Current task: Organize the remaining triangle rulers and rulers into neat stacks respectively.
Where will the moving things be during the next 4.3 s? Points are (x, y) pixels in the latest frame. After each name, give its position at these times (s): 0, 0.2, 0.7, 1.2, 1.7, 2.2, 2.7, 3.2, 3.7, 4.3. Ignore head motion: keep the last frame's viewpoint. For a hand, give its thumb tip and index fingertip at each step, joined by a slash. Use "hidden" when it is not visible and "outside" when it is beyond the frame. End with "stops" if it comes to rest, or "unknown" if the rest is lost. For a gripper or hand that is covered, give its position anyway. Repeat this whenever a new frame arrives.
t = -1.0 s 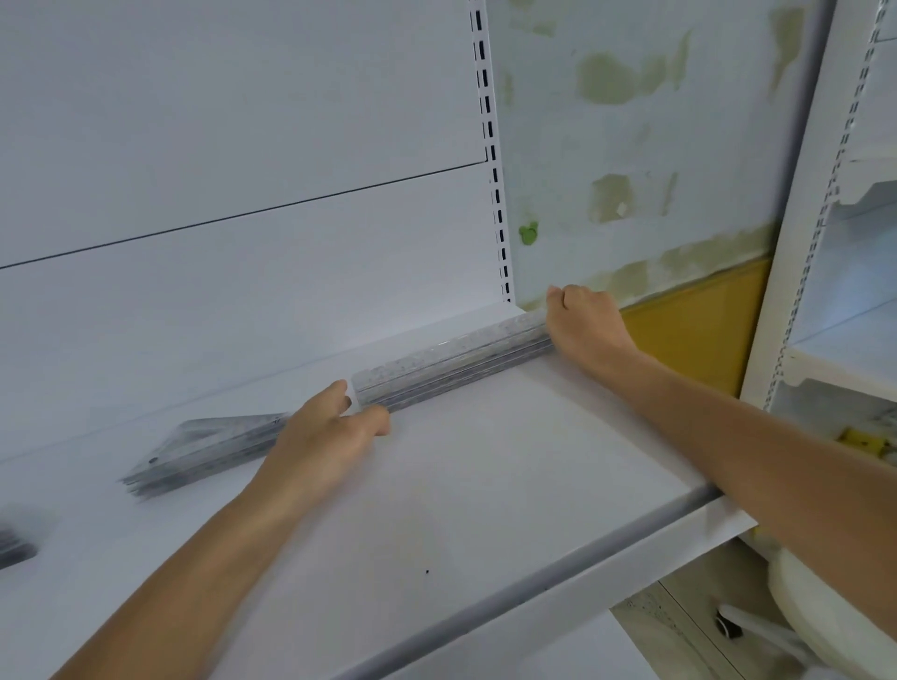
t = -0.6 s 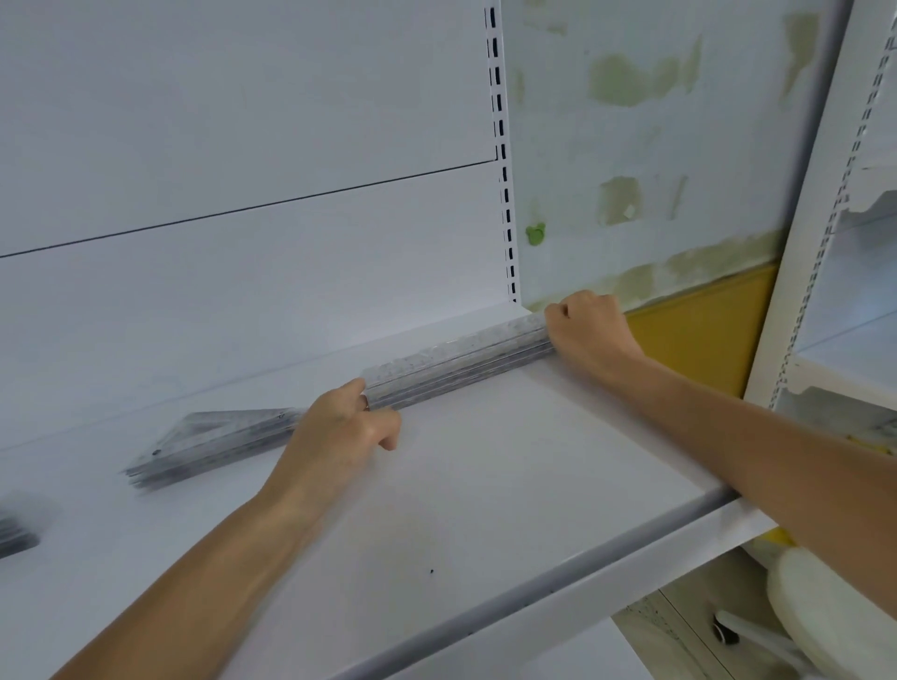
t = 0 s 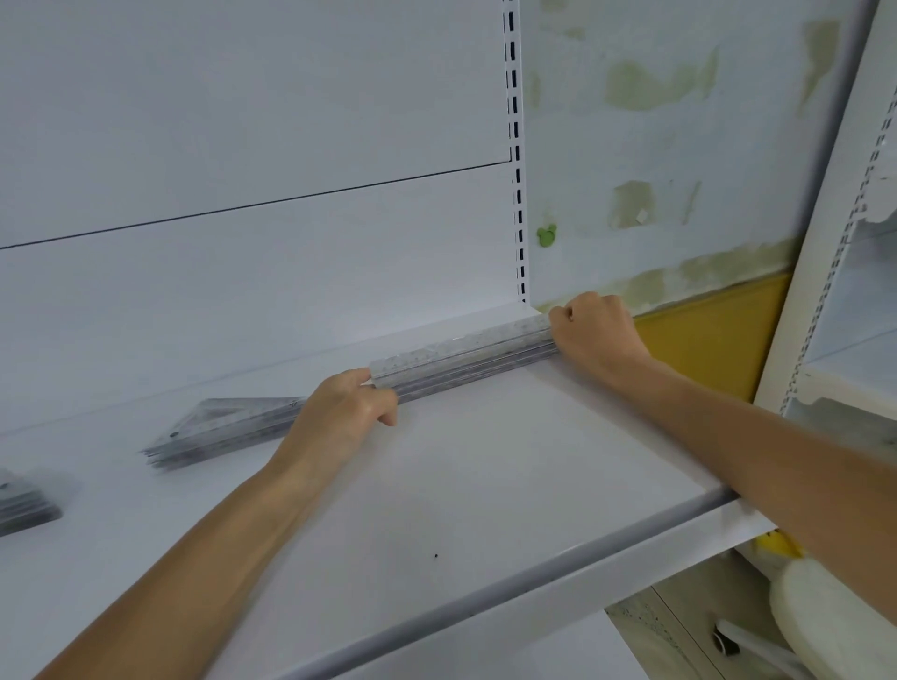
left hand: (390, 415)/(394, 412) (393, 408)/(363, 407) (402, 415)/(382, 411) (405, 413)/(379, 409) (388, 369)/(362, 333) (419, 385)/(394, 348) (414, 401)/(394, 359) (412, 400)/(390, 365) (427, 393)/(398, 369) (417, 394)/(401, 363)
right hand: (569, 312)/(582, 330) (565, 304)/(577, 329) (570, 308)/(584, 321) (562, 307)/(578, 324) (512, 312)/(524, 281) (544, 358)/(518, 317) (542, 358)/(513, 315) (541, 360)/(504, 316) (497, 374)/(469, 331) (506, 373)/(481, 330)

